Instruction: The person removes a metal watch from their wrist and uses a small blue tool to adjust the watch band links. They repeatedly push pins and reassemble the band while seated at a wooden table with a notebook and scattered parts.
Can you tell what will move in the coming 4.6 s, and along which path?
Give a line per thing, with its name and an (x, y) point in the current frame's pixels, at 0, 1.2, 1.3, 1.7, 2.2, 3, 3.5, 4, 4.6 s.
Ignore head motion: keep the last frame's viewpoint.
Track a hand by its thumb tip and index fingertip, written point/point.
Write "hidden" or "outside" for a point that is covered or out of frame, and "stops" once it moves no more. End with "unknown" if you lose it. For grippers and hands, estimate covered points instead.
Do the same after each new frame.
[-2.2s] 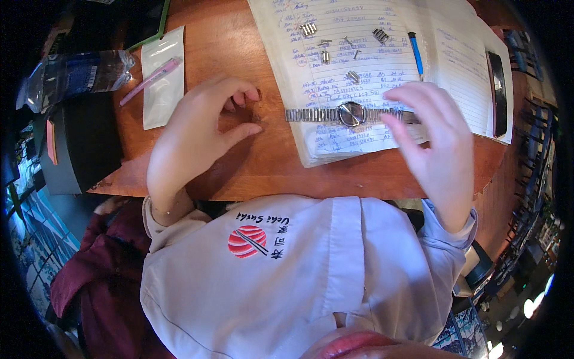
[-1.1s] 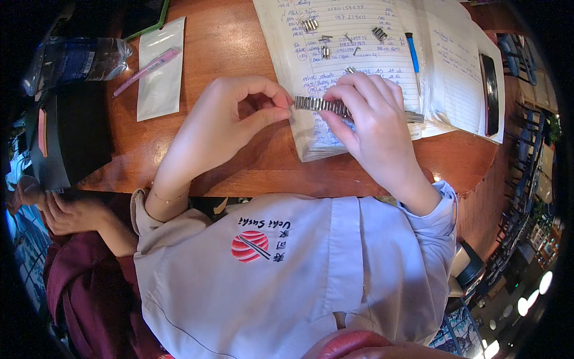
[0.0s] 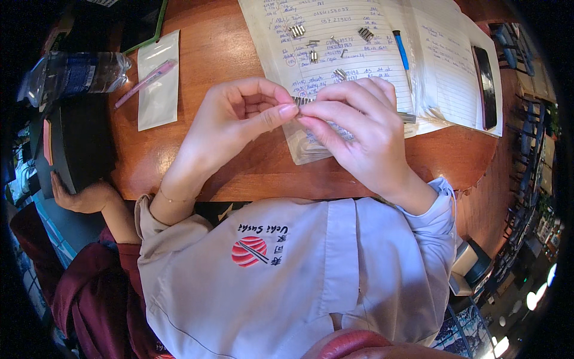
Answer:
silver metal wristwatch: (312, 102) (338, 111) (337, 112) (350, 108) (347, 108) (342, 105) stops
thin metal band pin: hidden hidden hidden (303, 116) (306, 119) (312, 116) (311, 115) (314, 115) (317, 118)
left hand: (293, 112)/(292, 102) (293, 110)/(289, 86) (287, 108)/(287, 88) (278, 110)/(285, 94) (285, 112)/(287, 95) (291, 111)/(291, 95) stops
right hand: (308, 122)/(311, 108) (313, 118)/(322, 112) (316, 117)/(326, 114) (312, 131)/(316, 135) (314, 139)/(316, 141) (320, 134)/(320, 137) (315, 137)/(314, 131) (319, 130)/(317, 130) (320, 137)/(317, 128)

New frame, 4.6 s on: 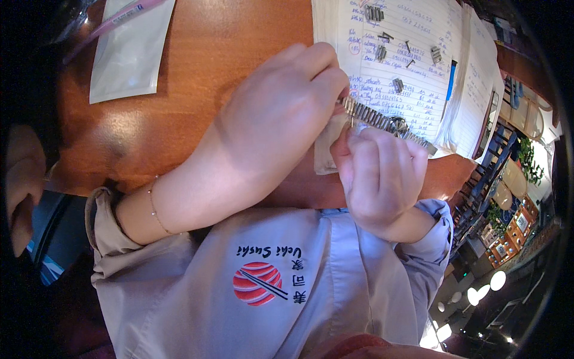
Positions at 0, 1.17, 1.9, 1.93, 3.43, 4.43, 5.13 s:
silver metal wristwatch: (397, 126) (399, 124) (369, 115) (369, 115) (376, 122) (370, 120) (360, 110)
thin metal band pin: (352, 121) (354, 121) (352, 117) (352, 118) (338, 111) (333, 115) hidden
left hand: (330, 107)/(337, 87) (332, 106)/(340, 89) (325, 108)/(341, 85) (325, 109)/(341, 86) (320, 125)/(333, 111) (312, 131)/(326, 113) (314, 112)/(316, 100)
right hand: (347, 143)/(352, 136) (353, 143)/(353, 142) (352, 131)/(365, 111) (351, 133)/(363, 114) (351, 121)/(361, 99) (353, 126)/(362, 98) (349, 112)/(359, 96)

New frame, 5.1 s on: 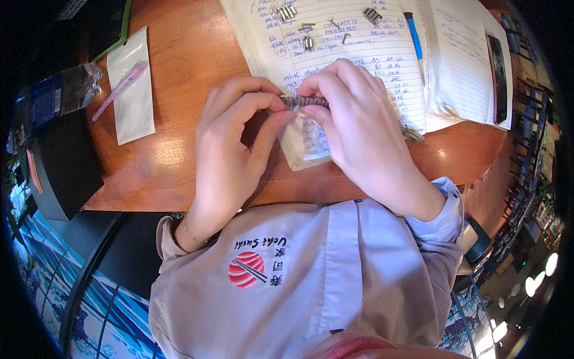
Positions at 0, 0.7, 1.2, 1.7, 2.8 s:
silver metal wristwatch: (319, 102) (340, 106) (358, 103) (333, 91) (321, 88)
left hand: (278, 117)/(273, 107) (283, 118)/(276, 109) (300, 112)/(298, 100) (295, 106)/(293, 86) (294, 87)/(293, 55)
right hand: (311, 108)/(311, 90) (308, 101)/(307, 92) (329, 84)/(330, 77) (336, 82)/(325, 74) (320, 82)/(319, 75)

